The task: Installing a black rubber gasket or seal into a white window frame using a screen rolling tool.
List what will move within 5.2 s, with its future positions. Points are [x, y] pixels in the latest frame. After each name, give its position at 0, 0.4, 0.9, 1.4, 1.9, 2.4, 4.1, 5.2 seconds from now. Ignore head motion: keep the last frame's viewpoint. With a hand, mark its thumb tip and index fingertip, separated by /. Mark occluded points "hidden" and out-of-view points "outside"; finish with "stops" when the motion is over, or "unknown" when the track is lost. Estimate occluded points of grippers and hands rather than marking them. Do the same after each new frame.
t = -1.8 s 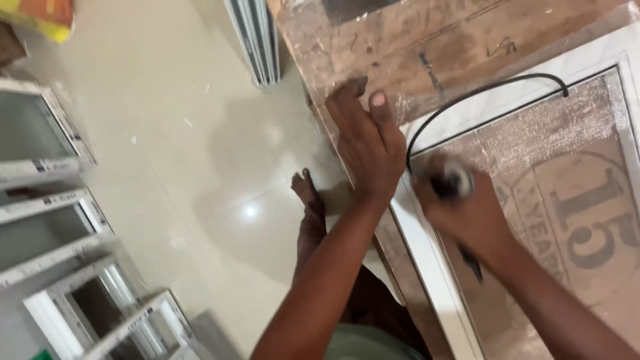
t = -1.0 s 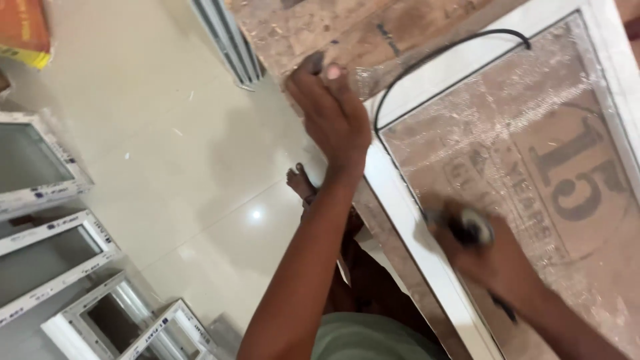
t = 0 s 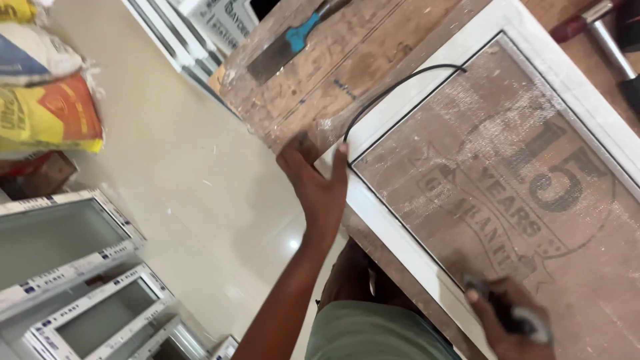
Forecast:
black screen roller tool with grey wheels: [508, 315] [457, 310] [482, 303] [486, 293] [485, 292] [482, 315] [392, 144] hidden
black rubber gasket cord: [393, 87] [393, 87] [393, 87] [393, 87] [393, 87] [393, 87] [372, 86] [541, 272]
left hand: [340, 144]/[300, 133] [392, 190]/[337, 129] [368, 167]/[309, 131] [378, 181]/[331, 126] [357, 165]/[313, 124] unknown
right hand: [468, 291]/[475, 294] [427, 298]/[435, 283] [452, 288]/[462, 280] [458, 275]/[466, 272] [462, 276]/[469, 275] [453, 302]/[460, 292] [362, 148]/[373, 127] outside

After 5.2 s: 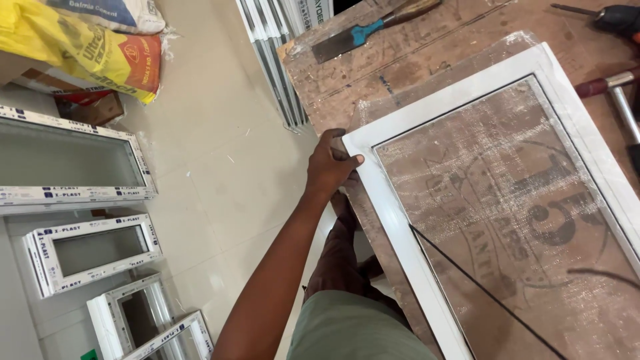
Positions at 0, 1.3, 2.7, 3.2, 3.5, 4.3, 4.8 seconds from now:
black rubber gasket cord: [520, 321] [536, 300] stops
left hand: [362, 160]/[345, 134] [385, 193]/[376, 200] [390, 189]/[377, 201] [396, 202]/[380, 181] [387, 201]/[379, 184] [397, 202]/[384, 205] [399, 202]/[384, 199]
right hand: [627, 329]/[632, 325] [418, 224]/[422, 208] [413, 227]/[427, 220] [420, 223]/[429, 221] [419, 226]/[429, 223] [416, 230]/[425, 227] [415, 230]/[426, 230]

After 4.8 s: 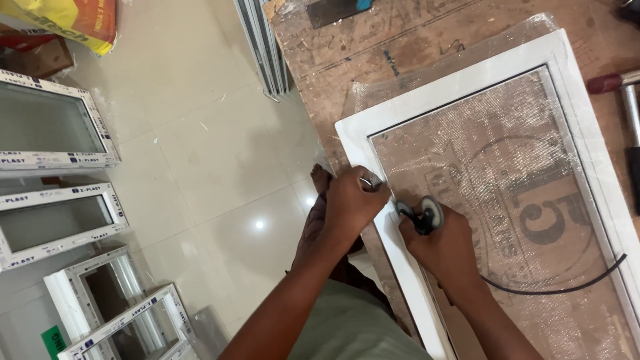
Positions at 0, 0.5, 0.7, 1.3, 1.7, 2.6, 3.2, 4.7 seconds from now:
black screen roller tool with grey wheels: [421, 219] [416, 218] [418, 217] [424, 218] [425, 218] [418, 185] stops
left hand: [388, 189]/[372, 185] [384, 174]/[372, 190] [384, 175]/[373, 190] [382, 170]/[366, 180] [375, 170]/[361, 180] [378, 171]/[363, 181] [376, 160]/[363, 173] [367, 143]/[354, 157]
right hand: [405, 221]/[416, 220] [403, 218]/[412, 219] [402, 219]/[403, 199] [406, 220]/[419, 221] [407, 218]/[418, 221] [396, 188]/[410, 191] stops

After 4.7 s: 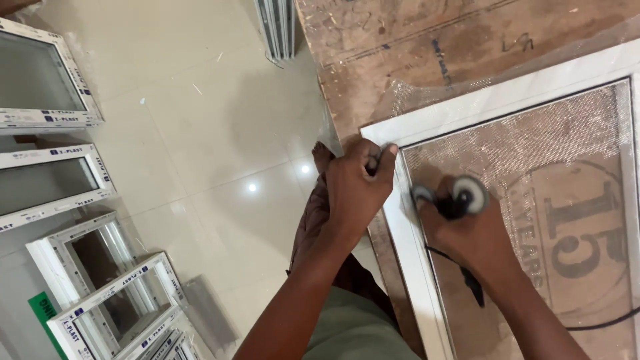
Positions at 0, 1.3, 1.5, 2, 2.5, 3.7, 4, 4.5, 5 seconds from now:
black screen roller tool with grey wheels: [452, 203] [456, 208] [453, 186] [438, 163] [458, 246] [466, 245] [456, 242] [452, 242] [452, 234]
left hand: [394, 149]/[377, 163] [397, 160]/[382, 170] [397, 161]/[381, 172] [393, 162]/[380, 169] [410, 170]/[384, 182] [410, 196]/[392, 206] [414, 213]/[401, 217] [410, 214]/[393, 217] [417, 208]/[395, 216]
right hand: [423, 204]/[439, 206] [424, 200]/[433, 200] [419, 174]/[429, 177] [408, 159]/[422, 162] [430, 240]/[440, 240] [441, 237]/[446, 239] [433, 239]/[441, 241] [433, 239]/[446, 242] [427, 237]/[444, 239]

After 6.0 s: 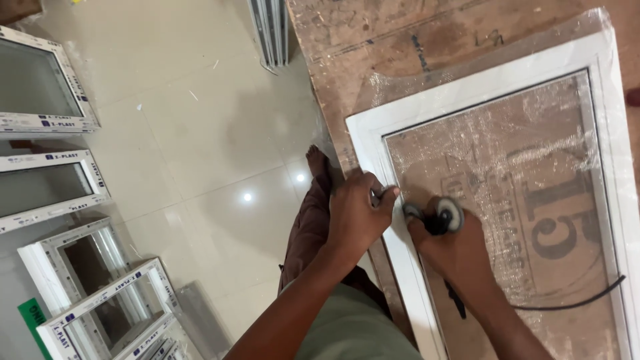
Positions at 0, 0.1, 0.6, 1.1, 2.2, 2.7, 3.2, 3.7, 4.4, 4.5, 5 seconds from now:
black screen roller tool with grey wheels: [435, 221] [433, 218] [432, 221] [430, 222] [431, 204] [425, 191] [425, 185] [424, 182] [427, 177] [426, 178] [423, 159]
left hand: [396, 191]/[375, 199] [397, 192]/[376, 200] [394, 190]/[376, 197] [396, 183]/[373, 192] [398, 173]/[374, 183] [388, 172]/[369, 184] [394, 161]/[369, 172] [387, 156]/[367, 169] [386, 152]/[366, 162] stops
right hand: [412, 221]/[424, 221] [408, 220]/[424, 223] [408, 222]/[424, 223] [409, 224]/[422, 225] [406, 208]/[423, 208] [402, 194]/[419, 197] [400, 188]/[417, 192] [401, 184]/[418, 187] [401, 180]/[419, 182] [400, 182]/[419, 184] [397, 160]/[414, 161]

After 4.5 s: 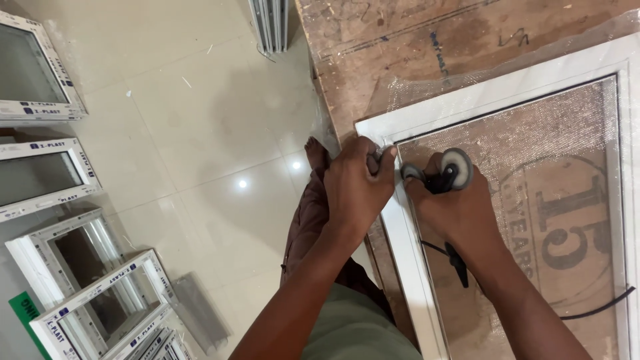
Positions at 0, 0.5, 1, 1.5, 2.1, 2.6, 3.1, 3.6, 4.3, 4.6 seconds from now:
black screen roller tool with grey wheels: [439, 178] [436, 158] [442, 179] [435, 154] [437, 154] [452, 237] [447, 224] [442, 186] [483, 296] [460, 290]
left hand: [395, 150]/[375, 159] [392, 149]/[373, 158] [395, 150]/[371, 160] [392, 150]/[372, 160] [394, 151]/[370, 163] [393, 150]/[371, 165] [405, 187]/[386, 195] [401, 186]/[383, 194] [403, 180]/[382, 189] [416, 180]/[370, 153]
right hand: [411, 181]/[430, 183] [408, 158]/[427, 160] [413, 182]/[432, 184] [403, 161]/[426, 161] [409, 158]/[428, 159] [429, 242]/[439, 238] [424, 226]/[437, 227] [414, 186]/[432, 189] [449, 281]/[460, 286] [437, 281]/[445, 281]

